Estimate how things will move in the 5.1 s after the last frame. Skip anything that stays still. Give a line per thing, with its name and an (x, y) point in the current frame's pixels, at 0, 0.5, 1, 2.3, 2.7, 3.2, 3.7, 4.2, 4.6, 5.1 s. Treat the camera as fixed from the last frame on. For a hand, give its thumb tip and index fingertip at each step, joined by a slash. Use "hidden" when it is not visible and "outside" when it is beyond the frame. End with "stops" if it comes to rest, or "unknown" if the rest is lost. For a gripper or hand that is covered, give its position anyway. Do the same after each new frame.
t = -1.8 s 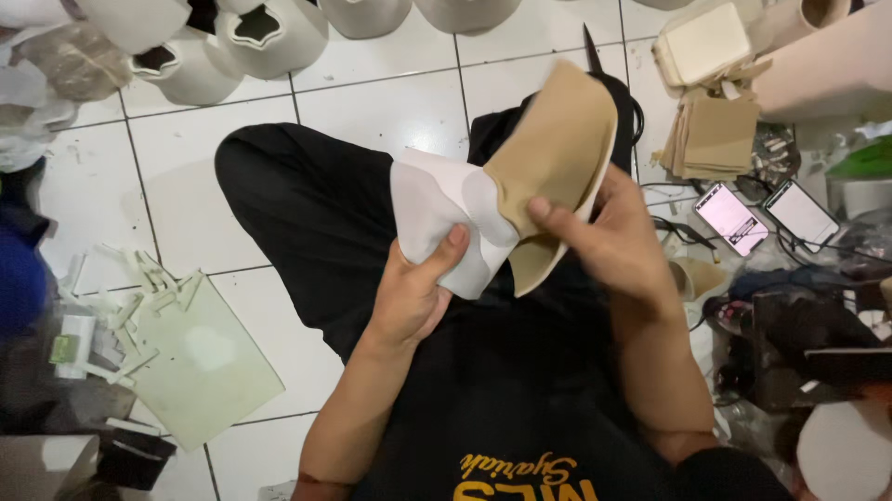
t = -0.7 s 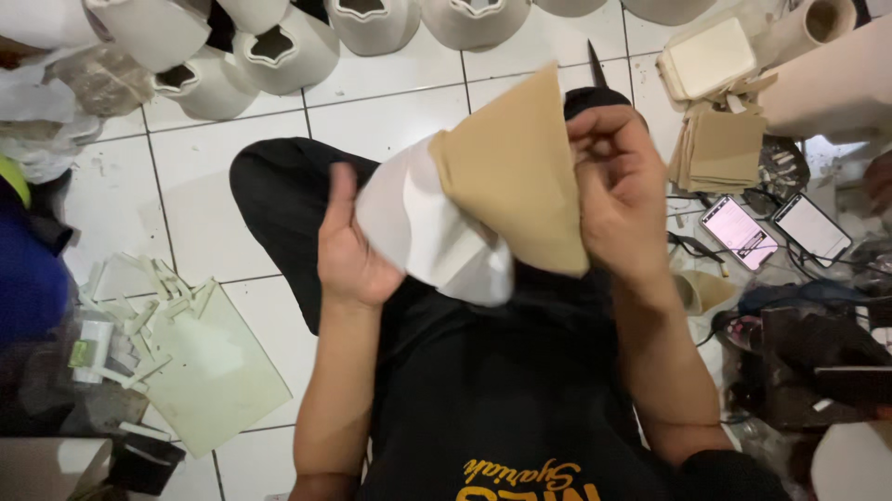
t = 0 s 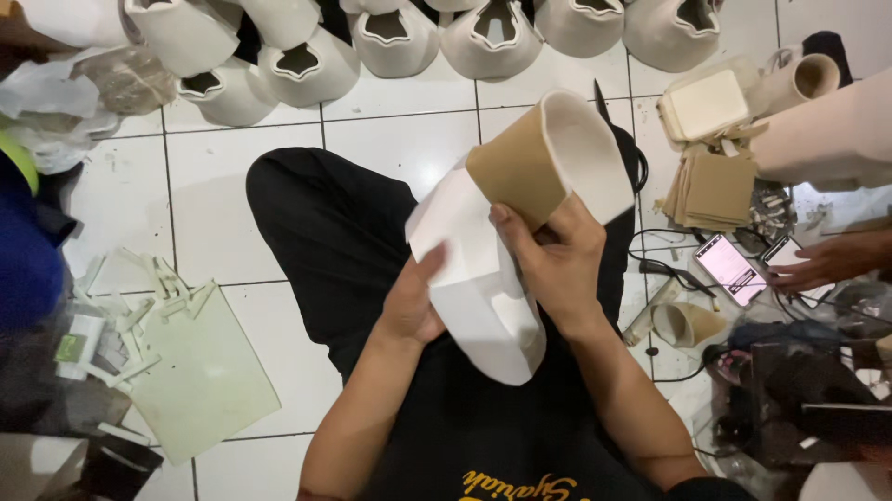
white shoe upper with tan lining: (488, 237) (492, 232) (493, 242) (486, 217) (486, 214) (481, 217) (471, 210) (472, 204) (485, 215) (463, 193)
left hand: (450, 246)/(474, 223) (451, 227)/(483, 208) (454, 238)/(497, 225) (457, 232)/(476, 200) (457, 232)/(478, 203) (447, 222)/(478, 196) (434, 222)/(463, 197) (440, 212)/(466, 187) (408, 205)/(448, 181) (440, 220)/(454, 185)
right hand: (506, 220)/(515, 216) (532, 200)/(533, 216) (520, 188)/(512, 211) (516, 223)/(529, 211) (518, 211)/(522, 204) (500, 230)/(507, 213) (494, 221)/(503, 211) (498, 214)/(504, 203) (530, 236)/(532, 226) (493, 246)/(510, 207)

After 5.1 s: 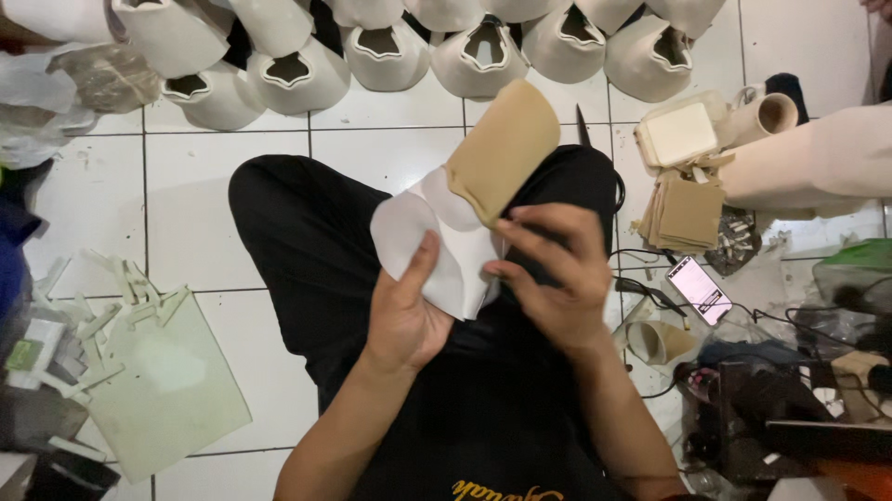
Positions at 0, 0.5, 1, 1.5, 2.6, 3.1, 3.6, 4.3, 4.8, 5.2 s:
white shoe upper with tan lining: (457, 216) (470, 236) (483, 222) (477, 226) (451, 216) (482, 269) (452, 191) (481, 208) (483, 221) (469, 226)
left hand: (433, 241)/(448, 207) (439, 246)/(464, 227) (463, 246)/(478, 214) (459, 252)/(470, 220) (456, 270)/(457, 224) (437, 254)/(471, 252) (441, 218)/(459, 190) (467, 223)/(488, 198) (448, 239)/(486, 224) (449, 264)/(479, 235)
right hand: (485, 268)/(502, 231) (484, 259)/(500, 235) (503, 238)/(523, 213) (482, 272)/(510, 228) (557, 228)/(621, 141) (517, 262)/(533, 258) (518, 302)/(550, 180) (497, 228)/(527, 198) (537, 186)/(543, 199) (517, 199)/(513, 197)

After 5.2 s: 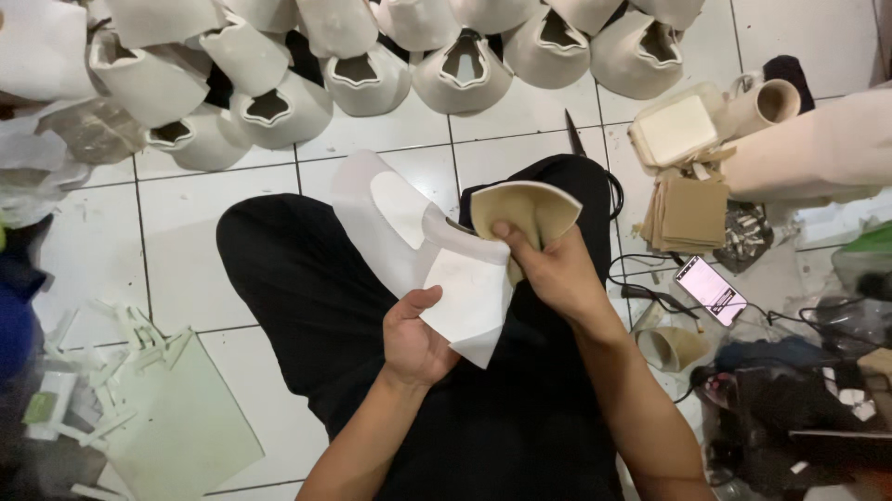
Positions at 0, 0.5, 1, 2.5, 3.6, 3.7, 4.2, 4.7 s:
white shoe upper with tan lining: (453, 257) (446, 266) (458, 328) (461, 359) (464, 361) (466, 362) (471, 355) (463, 341)
left hand: (437, 296)/(467, 261) (435, 318)/(473, 267) (474, 340)/(441, 310) (467, 367)/(461, 359) (477, 363)/(473, 359) (481, 364)/(478, 358) (490, 362)/(486, 348) (469, 358)/(474, 351)
right hand: (498, 229)/(494, 226) (490, 229)/(481, 235) (466, 301)/(469, 291) (463, 332)/(483, 338) (476, 327)/(493, 339) (479, 328)/(494, 338) (479, 314)/(489, 324) (474, 333)/(483, 339)

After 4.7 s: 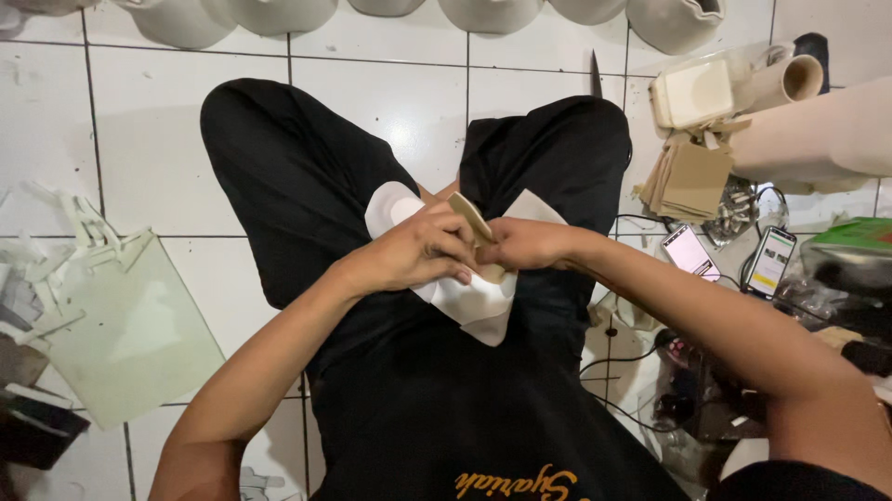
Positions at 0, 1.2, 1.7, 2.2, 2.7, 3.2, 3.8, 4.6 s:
white shoe upper with tan lining: (467, 271) (462, 250) (466, 240) (475, 258) (470, 234) (469, 239) (461, 232) (463, 239)
left hand: (479, 286)/(484, 280) (469, 275)/(460, 286) (474, 283)/(479, 278) (477, 301)/(470, 293) (477, 289)/(473, 281) (480, 279)/(492, 272) (466, 275)/(460, 270) (461, 290)/(454, 283)
right hand: (474, 266)/(482, 274) (492, 271)/(497, 282) (490, 292)/(493, 275) (474, 288)/(513, 279) (484, 279)/(498, 278) (479, 274)/(487, 276) (467, 267)/(483, 267) (473, 278)/(476, 278)

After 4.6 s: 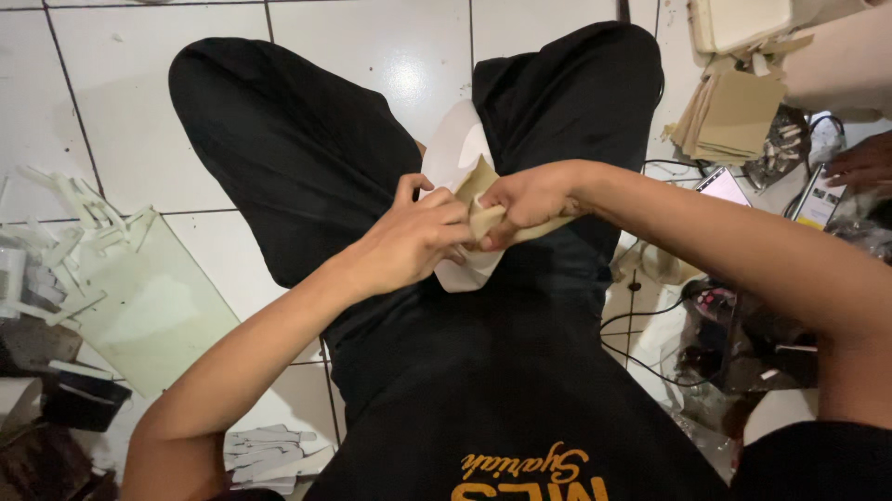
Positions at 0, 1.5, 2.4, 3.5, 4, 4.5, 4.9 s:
white shoe upper with tan lining: (471, 206) (453, 188) (452, 211) (456, 220) (452, 260) (458, 260) (464, 235)
left hand: (470, 264)/(462, 257) (438, 235)/(427, 236) (442, 233)/(427, 230) (458, 266)/(442, 241) (434, 246)/(430, 243) (463, 252)/(461, 250) (470, 236)/(467, 207)
right hand: (484, 248)/(487, 247) (452, 217)/(484, 229) (442, 156)/(460, 179) (455, 224)/(482, 207) (472, 239)/(468, 205) (472, 246)/(471, 237) (467, 243)/(477, 216)

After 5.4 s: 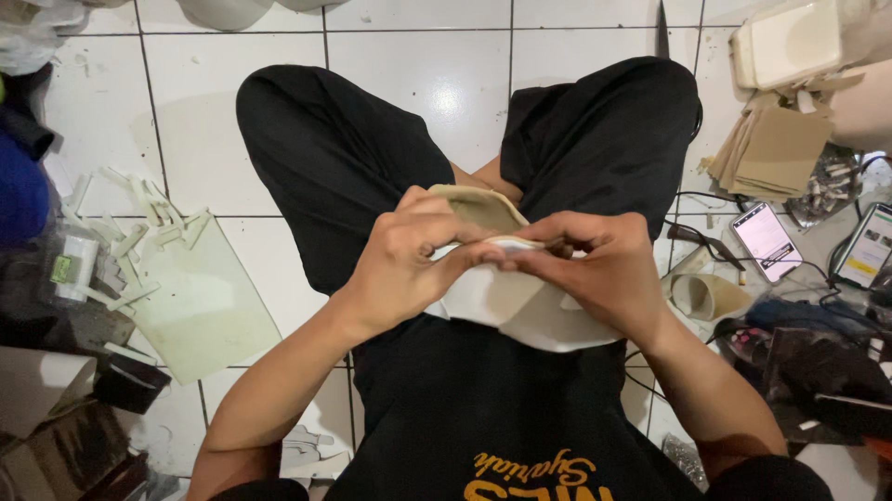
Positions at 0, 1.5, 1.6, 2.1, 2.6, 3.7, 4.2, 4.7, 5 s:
white shoe upper with tan lining: (502, 276) (499, 317) (495, 316) (490, 268) (497, 248) (491, 168) (513, 188) (532, 203) (542, 196)
left hand: (506, 265)/(501, 252) (497, 300)/(494, 284) (499, 297)/(495, 287) (500, 286)/(467, 255) (481, 287)/(462, 264) (418, 120)/(446, 131) (460, 146)/(458, 165) (495, 241)/(467, 227) (515, 226)/(476, 228)
right hand: (505, 269)/(512, 242) (515, 283)/(518, 274) (504, 288)/(500, 254) (511, 261)/(509, 236) (515, 264)/(502, 256) (473, 219)/(504, 211) (690, 220)/(497, 190) (598, 137)/(540, 129) (572, 154)/(538, 151)

